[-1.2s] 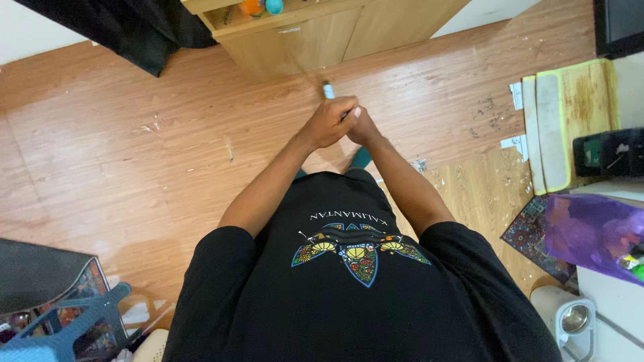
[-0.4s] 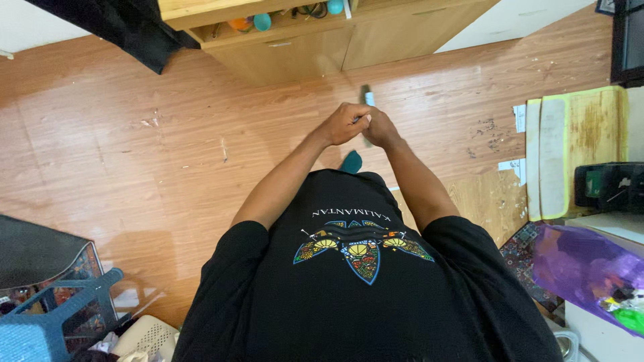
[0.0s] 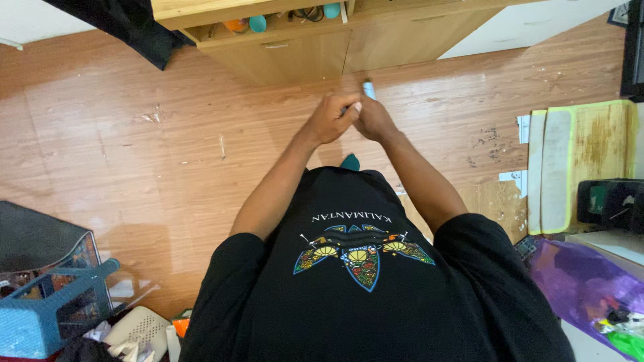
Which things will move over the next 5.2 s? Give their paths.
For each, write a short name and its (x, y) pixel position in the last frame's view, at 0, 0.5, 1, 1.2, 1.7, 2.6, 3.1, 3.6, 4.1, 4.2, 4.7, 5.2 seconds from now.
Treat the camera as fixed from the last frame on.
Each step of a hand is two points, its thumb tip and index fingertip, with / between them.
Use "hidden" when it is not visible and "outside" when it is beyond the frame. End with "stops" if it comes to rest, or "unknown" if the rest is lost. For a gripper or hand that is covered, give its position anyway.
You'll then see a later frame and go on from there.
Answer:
long-handled mop with light blue head: (369, 93) (320, 86) (397, 86) (430, 100) (387, 123) (501, 98) (528, 80) (530, 86) (611, 85) (601, 88) (501, 71) (546, 62)
left hand: (357, 108)/(356, 110) (339, 103)/(331, 105) (387, 103)/(378, 104) (397, 107)/(396, 108) (421, 94)/(410, 94) (483, 118)/(481, 117) (544, 102)/(535, 102) (532, 118)/(523, 115) (564, 112)/(553, 111) (581, 105)/(568, 102) (615, 98)/(602, 93) (639, 87)/(629, 82)
right hand: (352, 114)/(349, 103) (318, 111)/(317, 107) (374, 106)/(371, 98) (389, 110)/(390, 101) (384, 105)/(384, 96) (458, 115)/(460, 105) (484, 101)/(490, 91) (488, 110)/(492, 101) (528, 107)/(531, 96) (536, 103)/(542, 87) (512, 95)/(527, 79) (529, 95)/(532, 88)

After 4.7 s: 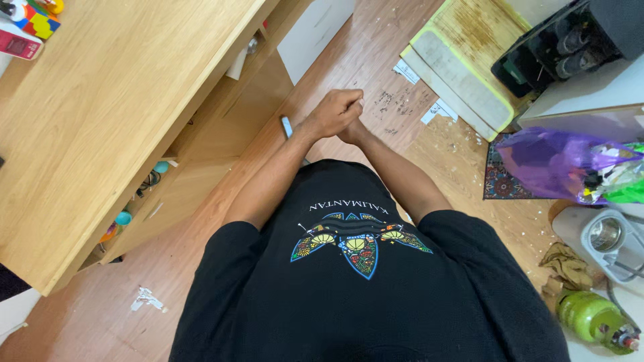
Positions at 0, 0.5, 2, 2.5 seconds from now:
long-handled mop with light blue head: (288, 129) (318, 86) (383, 11) outside
left hand: (359, 105)/(349, 107) (376, 74)/(367, 74) outside outside
right hand: (328, 115)/(327, 96) (346, 96)/(343, 89) (399, 28)/(397, 22) outside

